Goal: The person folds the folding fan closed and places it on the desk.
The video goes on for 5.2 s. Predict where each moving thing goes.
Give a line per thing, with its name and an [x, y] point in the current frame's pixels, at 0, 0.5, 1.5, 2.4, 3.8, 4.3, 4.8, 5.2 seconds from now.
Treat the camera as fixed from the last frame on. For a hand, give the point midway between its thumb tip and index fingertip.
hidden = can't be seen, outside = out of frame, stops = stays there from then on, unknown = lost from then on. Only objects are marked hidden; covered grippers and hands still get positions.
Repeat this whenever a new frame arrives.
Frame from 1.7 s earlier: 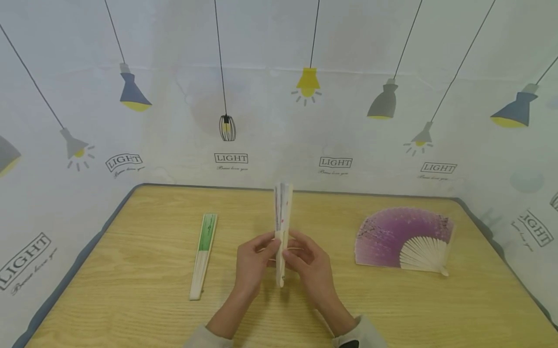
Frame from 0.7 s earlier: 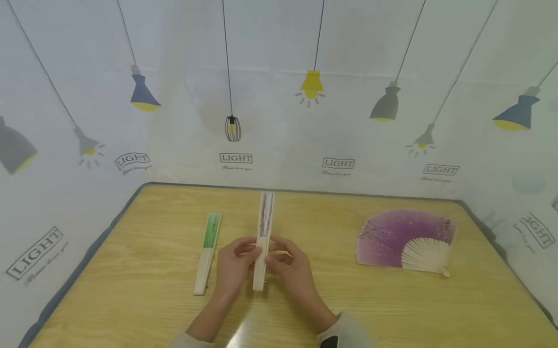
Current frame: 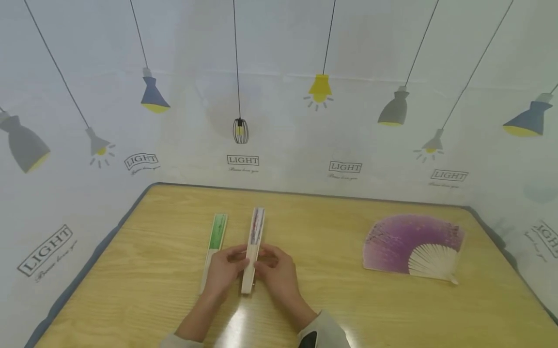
white patterned folding fan: [253, 249] [250, 251] [242, 253] stops
left hand: [251, 249] [249, 251] [241, 252] [241, 251] [325, 249] [338, 266] [331, 262] [327, 259]
right hand: [259, 250] [257, 249] [255, 250] [254, 250] [383, 238] [449, 249] [457, 260] [443, 265]

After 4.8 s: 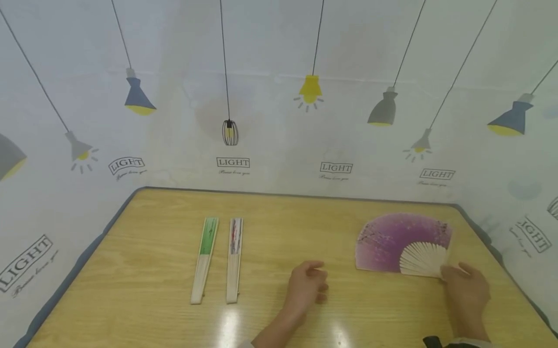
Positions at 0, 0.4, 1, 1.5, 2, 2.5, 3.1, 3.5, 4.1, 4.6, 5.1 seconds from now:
purple floral folding fan: [407, 246] [405, 247] [413, 238] [405, 230] [368, 225] [332, 233] [323, 222] [325, 217] [325, 218] [326, 217] [321, 218]
left hand: [323, 264] [320, 261] [315, 255] [316, 255] [311, 251] [300, 245] [287, 242] [286, 240] [285, 243] [284, 242] [280, 244]
right hand: [445, 258] [433, 263] [429, 253] [414, 254] [381, 256] [343, 263] [346, 247] stops

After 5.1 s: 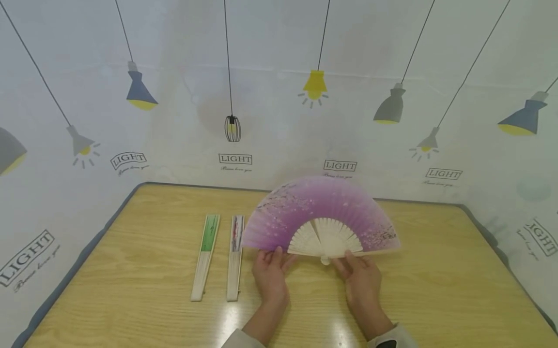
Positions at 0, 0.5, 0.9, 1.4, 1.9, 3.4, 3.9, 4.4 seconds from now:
purple floral folding fan: [323, 217] [321, 217] [319, 219] [316, 222] [314, 225] stops
left hand: [282, 243] [281, 242] [282, 241] [285, 240] [287, 237] [298, 243] stops
right hand: [345, 248] [344, 249] [341, 246] [336, 245] stops

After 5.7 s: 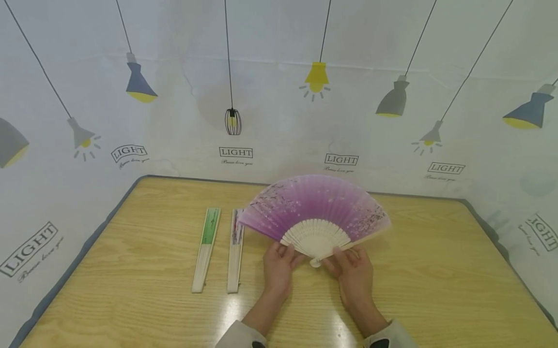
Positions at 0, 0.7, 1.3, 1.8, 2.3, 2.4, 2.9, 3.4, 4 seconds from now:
purple floral folding fan: [315, 217] [316, 219] [316, 221] [317, 222] [317, 224] [317, 224] [319, 226] stops
left hand: [293, 237] [296, 235] [295, 235] [298, 235] [299, 237] [300, 238] [302, 239] [303, 240] [305, 242]
right hand: [336, 242] [332, 242] [328, 242] [325, 244] stops

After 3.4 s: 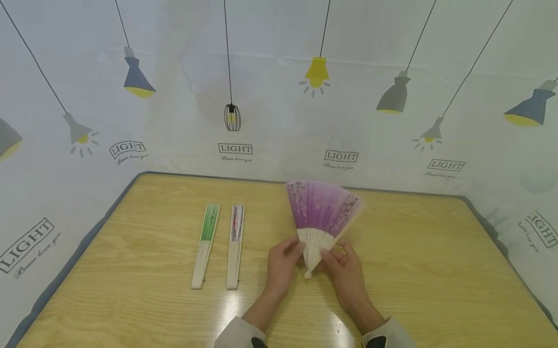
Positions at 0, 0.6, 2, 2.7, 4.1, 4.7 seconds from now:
purple floral folding fan: [319, 224] [318, 226] [319, 228] [318, 232] [316, 237] [314, 238]

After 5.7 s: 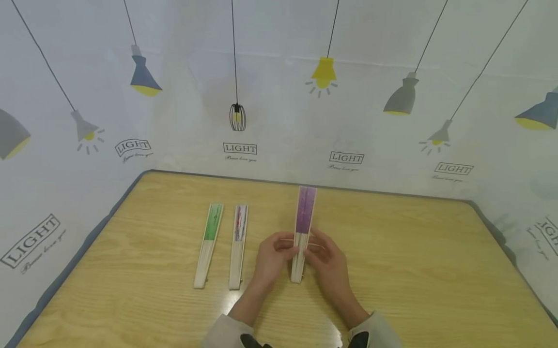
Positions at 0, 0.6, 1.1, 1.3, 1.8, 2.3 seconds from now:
purple floral folding fan: [302, 234] [302, 236] [301, 235] [300, 236] [300, 237] [289, 238]
left hand: [298, 238] [298, 239] [298, 240] [297, 241] [297, 244] [286, 242]
right hand: [307, 238] [307, 238] [305, 239] [304, 239] [301, 244] [291, 242]

